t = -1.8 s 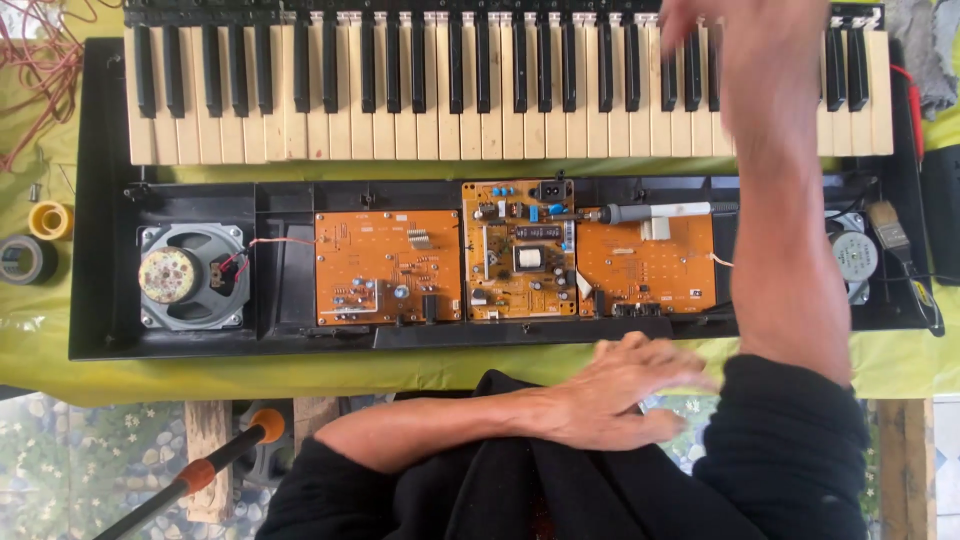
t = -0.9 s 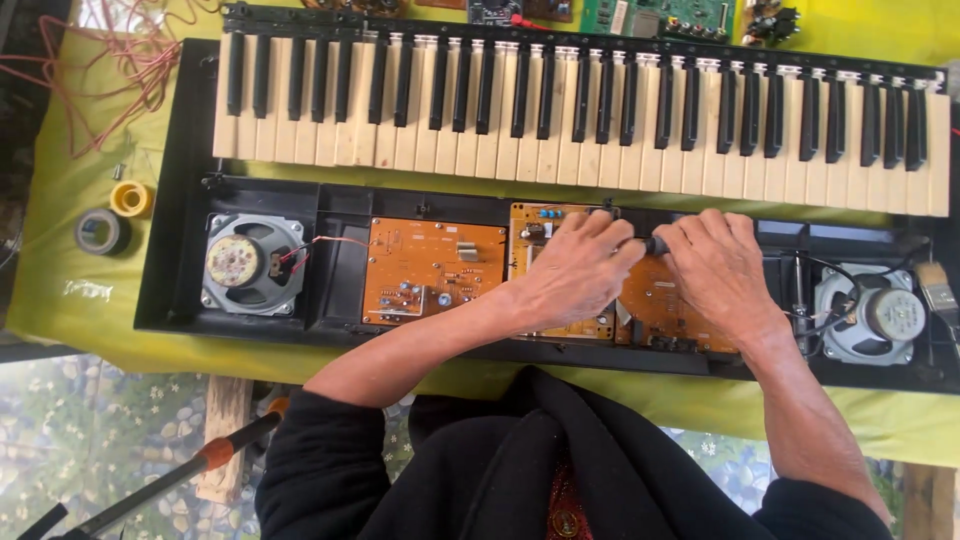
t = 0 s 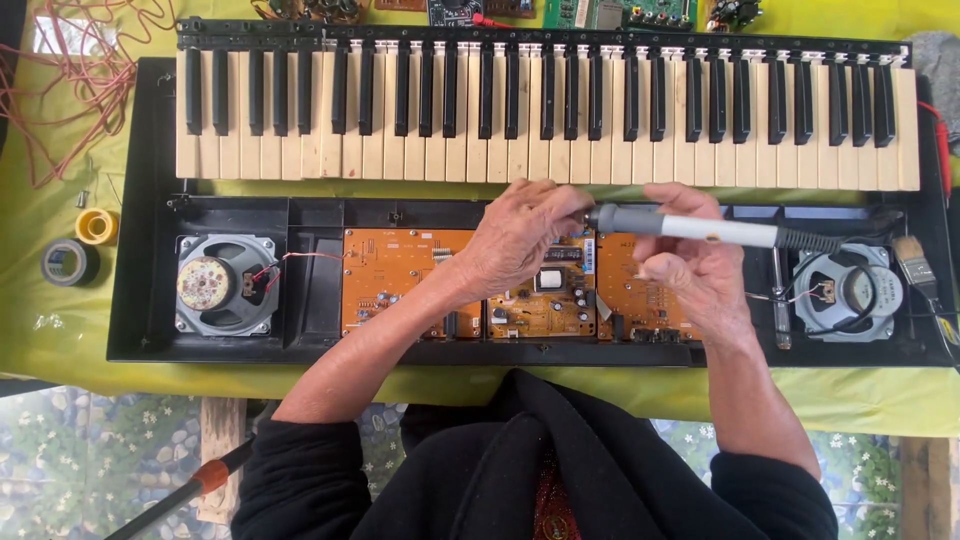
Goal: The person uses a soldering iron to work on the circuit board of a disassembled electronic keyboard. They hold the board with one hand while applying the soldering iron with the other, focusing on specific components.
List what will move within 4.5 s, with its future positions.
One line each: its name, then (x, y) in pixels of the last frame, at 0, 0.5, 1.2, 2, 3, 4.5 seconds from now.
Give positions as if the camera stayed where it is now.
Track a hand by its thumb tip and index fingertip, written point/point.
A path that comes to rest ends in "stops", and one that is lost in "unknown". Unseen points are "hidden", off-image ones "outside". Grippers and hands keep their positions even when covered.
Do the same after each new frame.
white and grey soldering iron: (687, 226) (669, 219) (662, 217) (656, 210) (650, 220) (679, 216)
left hand: (574, 221)/(580, 212) (544, 216)/(542, 212) (543, 226)/(531, 216) (539, 253)/(535, 220) (525, 247)/(535, 216) (522, 248)/(536, 217)
right hand: (648, 240)/(635, 225) (615, 216)/(607, 214) (615, 212)/(606, 214) (600, 211)/(606, 202) (596, 217)/(600, 209) (622, 207)/(624, 214)

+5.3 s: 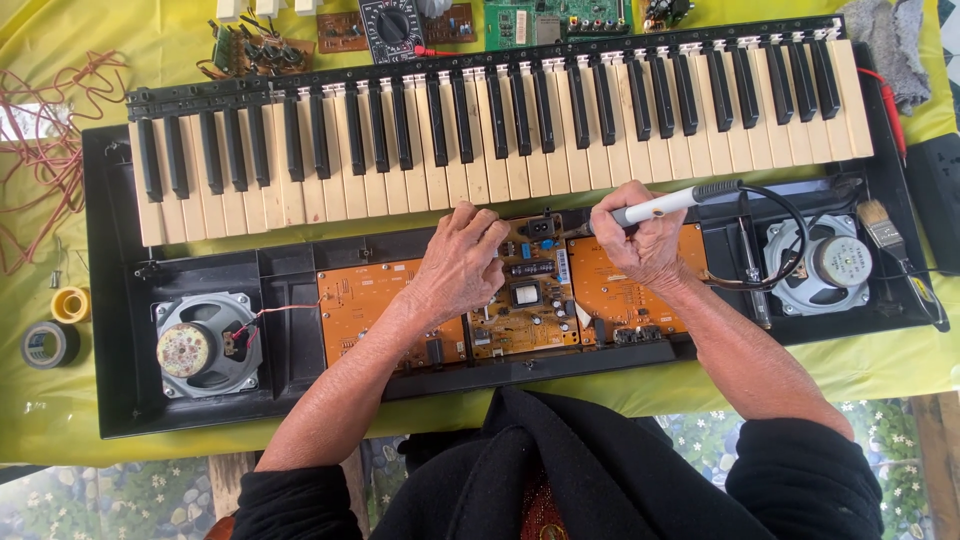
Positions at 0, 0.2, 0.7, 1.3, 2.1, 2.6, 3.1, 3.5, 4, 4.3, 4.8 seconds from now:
white and grey soldering iron: (645, 212) (645, 208) (639, 214) (644, 214) (662, 198) (664, 199) (652, 203) (650, 206) (655, 213) (645, 215) (656, 209)
left hand: (493, 267)/(502, 234) (493, 267)/(502, 234) (492, 267)/(502, 234) (492, 267)/(503, 235) (493, 268)/(503, 234) (492, 268)/(503, 234) (493, 266)/(504, 233) (507, 270)/(506, 232) (532, 302)/(503, 234) (531, 301)/(503, 235) (528, 292)/(500, 233)
right hand: (592, 209)/(599, 216) (590, 209)/(600, 215) (587, 212)/(597, 220) (593, 211)/(599, 220) (601, 194)/(610, 200) (606, 195)/(613, 202) (594, 201)/(606, 208) (595, 201)/(604, 209) (595, 208)/(601, 215) (587, 207)/(591, 213) (598, 206)/(602, 214)

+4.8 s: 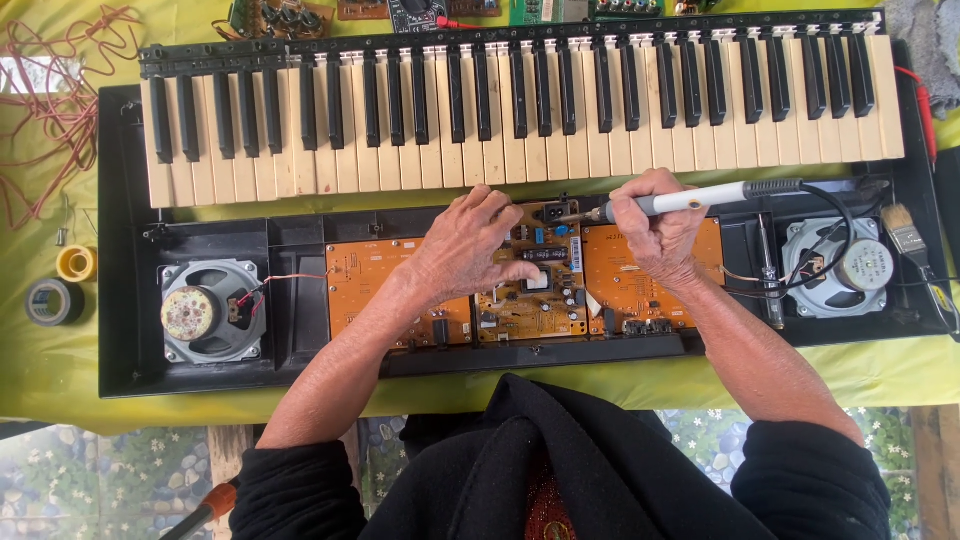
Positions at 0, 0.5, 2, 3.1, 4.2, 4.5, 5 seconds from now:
white and grey soldering iron: (677, 201) (659, 217) (565, 225) (586, 225) (588, 226) (582, 227) (578, 233)
left hand: (539, 278)/(513, 217) (516, 339)/(501, 300) (531, 369)/(495, 311) (523, 386)/(491, 332) (525, 366)/(491, 349) stops
right hand: (617, 194)/(620, 203) (598, 213)/(601, 216) (521, 259)/(535, 235) (543, 244)/(549, 229) (530, 237)/(539, 229) (534, 230)/(544, 228) (531, 233)/(537, 239)

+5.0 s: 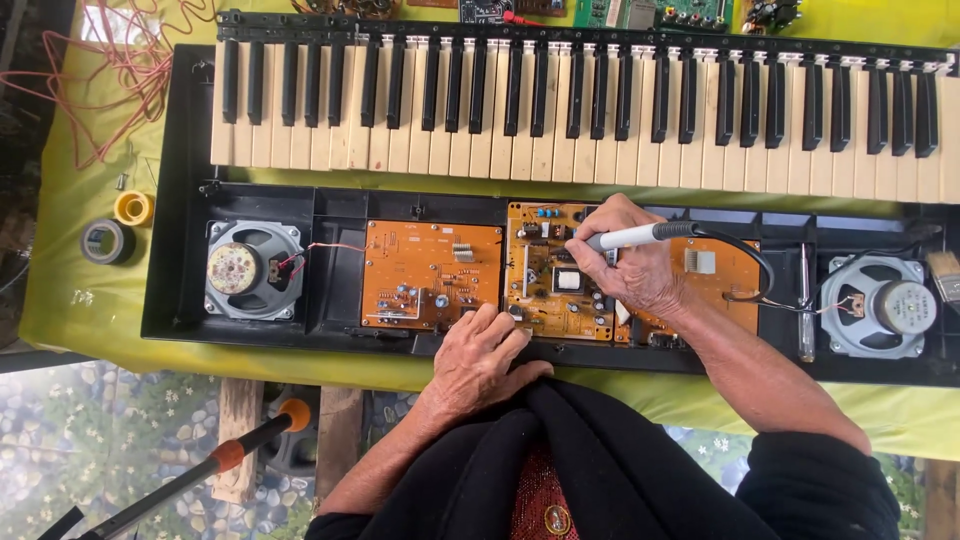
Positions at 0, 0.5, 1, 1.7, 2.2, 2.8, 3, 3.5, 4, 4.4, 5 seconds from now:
white and grey soldering iron: (617, 239) (612, 238) (618, 240) (629, 241) (630, 241) (624, 245) (623, 249) (608, 246) (673, 240) (671, 242) (680, 275)
right hand: (569, 233)/(575, 240) (565, 236)/(573, 241) (565, 246)/(575, 258) (573, 241)/(582, 255) (576, 239)/(585, 253) (576, 240)/(584, 251) (570, 243)/(579, 256) (567, 230)/(593, 248) (625, 230)/(641, 248) (620, 240)/(631, 250) (622, 264)/(642, 273)

